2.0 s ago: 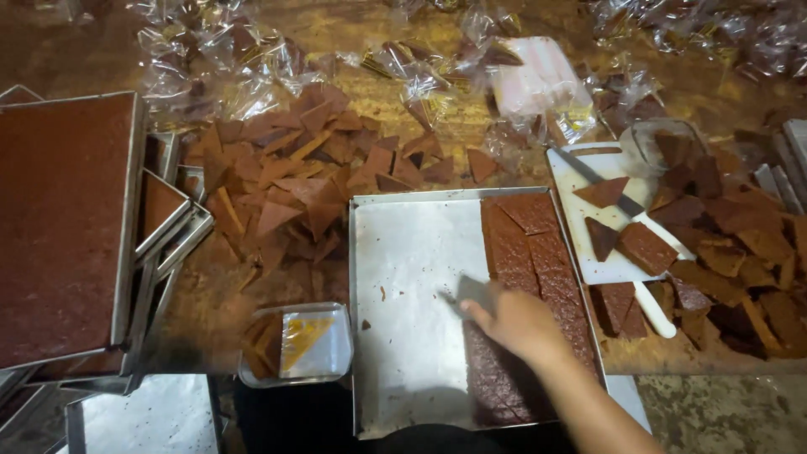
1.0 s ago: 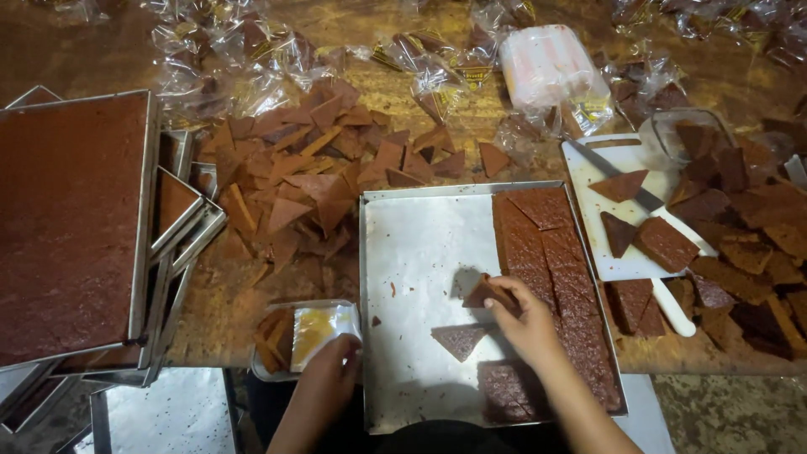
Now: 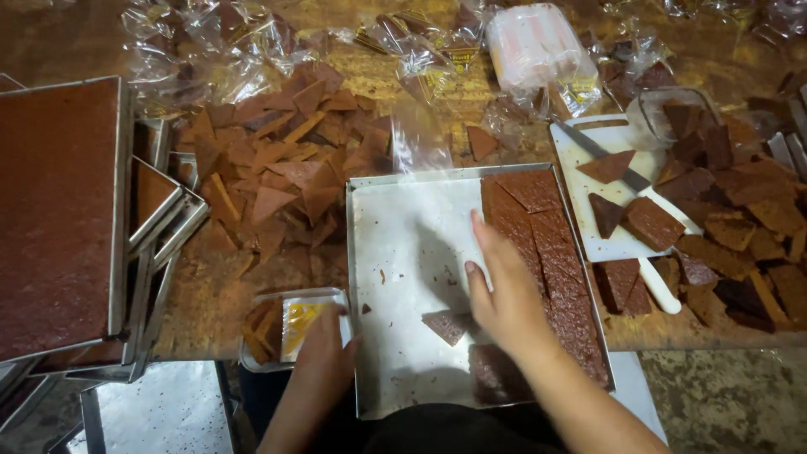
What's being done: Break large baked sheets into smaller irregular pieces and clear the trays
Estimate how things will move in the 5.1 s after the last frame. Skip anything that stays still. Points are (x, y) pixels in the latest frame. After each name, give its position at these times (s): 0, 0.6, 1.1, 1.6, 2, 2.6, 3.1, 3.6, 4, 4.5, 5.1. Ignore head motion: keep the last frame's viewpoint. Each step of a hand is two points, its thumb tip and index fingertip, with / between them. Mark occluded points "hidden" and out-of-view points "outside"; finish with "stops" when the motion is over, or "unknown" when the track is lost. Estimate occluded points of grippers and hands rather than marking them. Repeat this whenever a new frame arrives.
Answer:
brown cake triangle: (445, 325) (452, 311) (446, 312) (439, 291) hidden hidden hidden hidden hidden hidden hidden
brown cake triangle: hidden hidden hidden hidden (489, 359) (438, 312) hidden hidden hidden hidden hidden
brown cake triangle: hidden hidden hidden hidden hidden hidden (453, 324) (435, 322) (410, 322) hidden hidden
brown cake triangle: hidden hidden hidden hidden hidden hidden (473, 371) (473, 371) (476, 371) (478, 371) (392, 301)
left hand: (361, 334)/(352, 319) (343, 342)/(353, 327) (358, 362)/(371, 321) (382, 331)/(384, 319) (344, 335)/(347, 336) (377, 343)/(386, 303) (361, 330)/(358, 318) (360, 340)/(366, 324) (421, 358)/(430, 331) (340, 340)/(343, 335) (414, 349)/(430, 324)
right hand: (466, 277)/(456, 235) (456, 335)/(443, 290) (442, 335)/(431, 317) (456, 317)/(433, 298) (467, 383)/(488, 370) (461, 328)/(451, 300) (487, 300)/(473, 265) (440, 341)/(441, 330) (438, 350)/(426, 341) (486, 388)/(473, 360) (419, 340)/(416, 326)

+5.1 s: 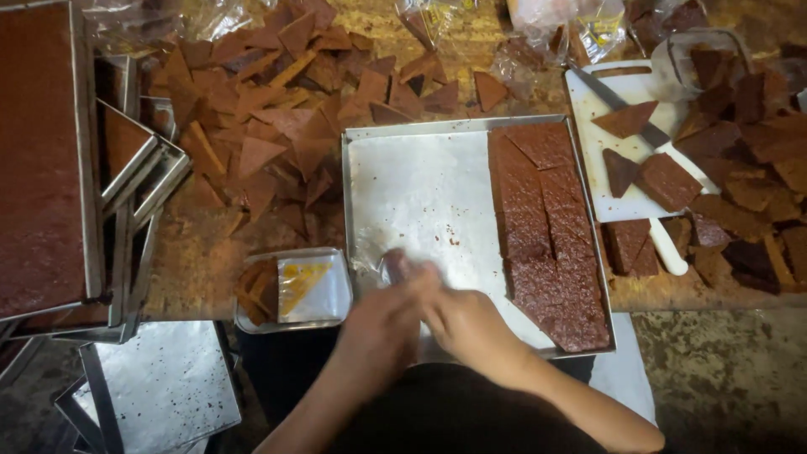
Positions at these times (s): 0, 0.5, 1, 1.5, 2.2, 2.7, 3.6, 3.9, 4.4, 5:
brown cake triangle: hidden hidden (435, 206) (406, 230) hidden hidden hidden hidden hidden hidden
brown cake triangle: hidden hidden (427, 218) (386, 299) (386, 299) (409, 282) hidden hidden hidden hidden
brown cake triangle: hidden hidden hidden hidden hidden hidden hidden (494, 181) (453, 246) (406, 299)
left hand: (418, 314)/(436, 288) (354, 318)/(346, 320) (337, 299)/(342, 292) (347, 310)/(358, 273) (349, 308)/(347, 298) (346, 308)/(324, 291) (349, 315)/(346, 310) (341, 306)/(342, 299) (344, 309)/(359, 291) (440, 343)/(453, 308)
right hand: (424, 305)/(420, 290) (506, 135)/(525, 127) (445, 227)/(429, 190) (422, 234)/(417, 223) (423, 226)/(426, 205) (418, 288)/(402, 267) (494, 177)/(504, 151) (487, 207)/(510, 176) (451, 271)/(457, 233) (424, 298)/(418, 243)

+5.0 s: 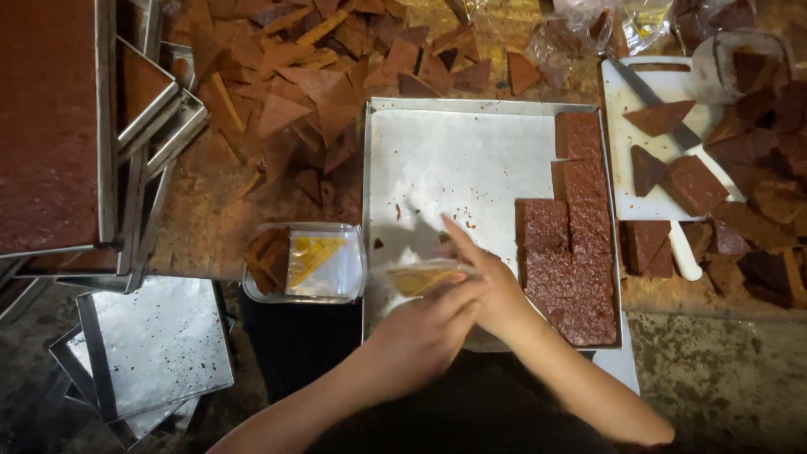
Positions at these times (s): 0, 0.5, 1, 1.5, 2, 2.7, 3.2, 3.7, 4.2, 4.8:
brown cake triangle: (422, 277) (473, 261) hidden hidden hidden hidden hidden hidden hidden hidden
brown cake triangle: (454, 250) (454, 250) (453, 276) (399, 236) hidden hidden hidden hidden hidden hidden
brown cake triangle: hidden hidden hidden hidden (527, 217) (519, 217) (440, 243) (394, 233) hidden hidden
left hand: (454, 325)/(471, 290) (404, 299)/(415, 273) (350, 271)/(346, 266) (424, 291)/(450, 253) (367, 280)/(353, 280) (354, 281)/(356, 271) (390, 283)/(405, 241) (414, 273)/(433, 245) (358, 292)/(354, 280) (350, 277)/(350, 268)
right hand: (440, 278)/(439, 222) (502, 269)/(467, 237) (445, 290)/(445, 246) (441, 281)/(441, 279) (501, 223)/(537, 214) (510, 242)/(516, 208) (466, 261)/(460, 231) (438, 288)/(423, 268) (507, 251)/(526, 227) (532, 289)/(530, 258)

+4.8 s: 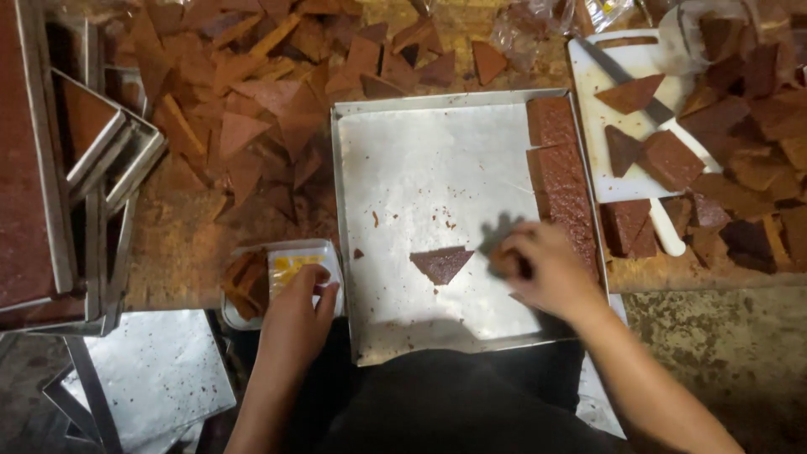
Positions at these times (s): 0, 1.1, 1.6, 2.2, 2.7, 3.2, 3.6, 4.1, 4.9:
rectangular brown cake slab: (564, 189) (519, 180) (533, 148) hidden hidden hidden hidden hidden hidden
rectangular brown cake slab: hidden hidden hidden (580, 283) (542, 271) (588, 212) (616, 200) hidden hidden
left hand: (332, 288)/(331, 279) (338, 278)/(340, 277) (333, 276)/(333, 276) (334, 273)/(332, 275) (335, 272)/(333, 276) (334, 274)/(335, 275) (332, 267)/(329, 272) (331, 274)/(334, 266) (371, 284)/(380, 236)
right hand: (518, 280)/(512, 249) (499, 209)/(528, 153) (534, 168)/(542, 133) (545, 232)/(559, 219) (518, 296)/(545, 247) (612, 211)/(567, 195) (625, 192)/(645, 178) (586, 170)/(568, 131) (459, 254)/(453, 244)

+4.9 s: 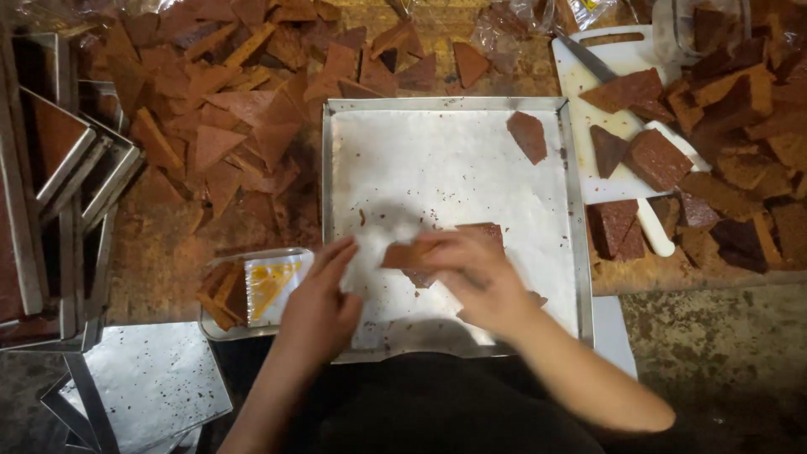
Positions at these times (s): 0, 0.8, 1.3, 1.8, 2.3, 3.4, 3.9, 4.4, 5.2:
brown cake triangle: (421, 276) (421, 276) (421, 276) (421, 276) (363, 306) hidden hidden hidden hidden
brown cake triangle: (486, 320) (486, 320) (486, 320) (486, 320) hidden (404, 284) (415, 256) hidden hidden
brown cake triangle: (535, 300) (535, 300) (535, 300) (535, 300) (535, 300) (535, 300) (498, 300) (462, 300) hidden
left hand: (348, 301)/(357, 251) (320, 307)/(313, 308) (369, 308)/(376, 274) (325, 311)/(319, 307) (339, 320)/(346, 278) (339, 306)/(355, 271) (325, 303)/(327, 287) (327, 311)/(333, 292) (318, 318)/(316, 312)
right hand: (430, 273)/(423, 262) (469, 263)/(483, 213) (393, 305)/(378, 283) (426, 265)/(413, 224) (406, 323)/(372, 296) (425, 300)/(409, 275) (479, 292)/(441, 260) (462, 317)/(453, 275) (526, 130)/(538, 85)

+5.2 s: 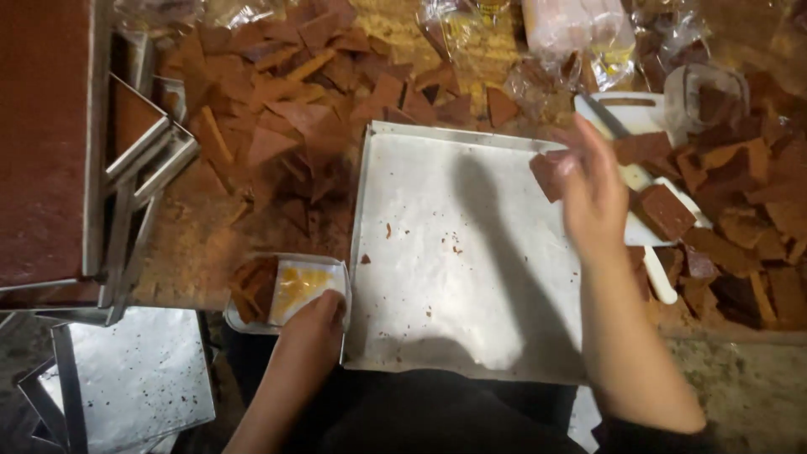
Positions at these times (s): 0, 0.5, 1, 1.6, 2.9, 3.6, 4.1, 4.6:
square metal baking tray: (475, 252) (475, 252) (475, 252) (475, 252) hidden hidden hidden (64, 396)
angular brown cake piece: (549, 174) (488, 216) (446, 284) (485, 335) hidden hidden hidden hidden
left hand: (340, 316)/(339, 311) (337, 312)/(329, 314) (359, 326)/(378, 284) (396, 346)/(418, 326) unknown
right hand: (562, 161)/(576, 124) (483, 225)/(488, 188) (453, 272)/(451, 257) (476, 306)/(445, 307) (356, 306)/(347, 247) (401, 229)/(397, 219) (401, 229)/(398, 221) (398, 224)/(394, 216)

